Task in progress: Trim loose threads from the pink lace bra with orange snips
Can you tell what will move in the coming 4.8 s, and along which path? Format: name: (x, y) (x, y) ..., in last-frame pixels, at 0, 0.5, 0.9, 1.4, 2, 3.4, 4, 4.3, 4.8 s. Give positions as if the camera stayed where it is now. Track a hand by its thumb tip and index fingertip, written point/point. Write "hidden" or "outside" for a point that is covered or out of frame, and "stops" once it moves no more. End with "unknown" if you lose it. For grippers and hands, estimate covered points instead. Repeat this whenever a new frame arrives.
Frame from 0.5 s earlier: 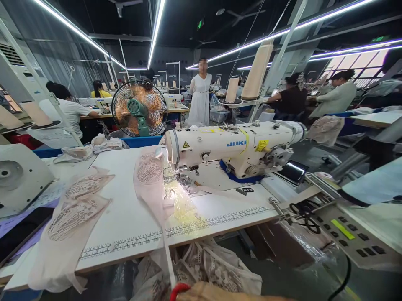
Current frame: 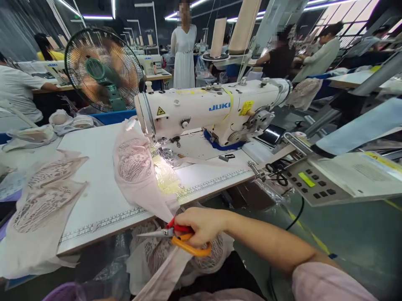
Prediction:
orange and red scissors: (175, 234) (173, 228) (172, 228) (172, 227) (168, 229) (161, 230) (199, 251) (200, 257) (193, 257)
pink lace bra: hidden hidden (176, 269) (175, 266) (172, 272) (170, 273) (167, 274) stops
pink lace bra piece: (137, 169) (138, 168) (138, 168) (140, 166) (143, 166) (144, 165) (140, 171) stops
right hand: (192, 247)/(188, 236) (185, 239)/(185, 228) (185, 237)/(185, 228) (186, 234)/(186, 227) (183, 233)/(185, 226) (173, 237)/(178, 225) (205, 278)/(208, 252) (205, 287)/(214, 263) (195, 286)/(208, 263)

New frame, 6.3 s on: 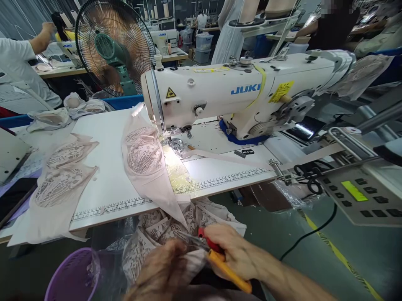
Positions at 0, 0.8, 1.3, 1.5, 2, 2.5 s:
orange and red scissors: (210, 249) hidden hidden hidden (217, 246) (223, 240)
pink lace bra: (185, 269) (171, 274) (170, 271) (168, 270) (178, 270) (201, 264)
left hand: (184, 265)/(183, 256) (172, 256)/(176, 258) (152, 257)/(161, 257) (145, 259)/(154, 254) (150, 248)/(147, 239) (182, 245)/(181, 230)

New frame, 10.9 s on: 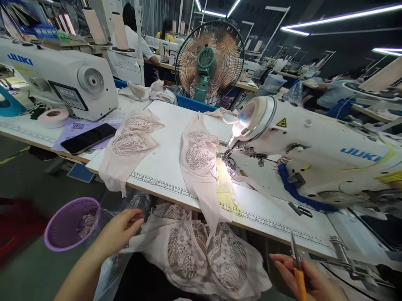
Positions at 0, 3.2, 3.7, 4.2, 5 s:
orange and red scissors: hidden (219, 258) (205, 218) (186, 235) (196, 228)
pink lace bra: (198, 255) hidden hidden (159, 266) (175, 265)
pink lace bra piece: (201, 163) (221, 159) (218, 160) (204, 170) (211, 168)

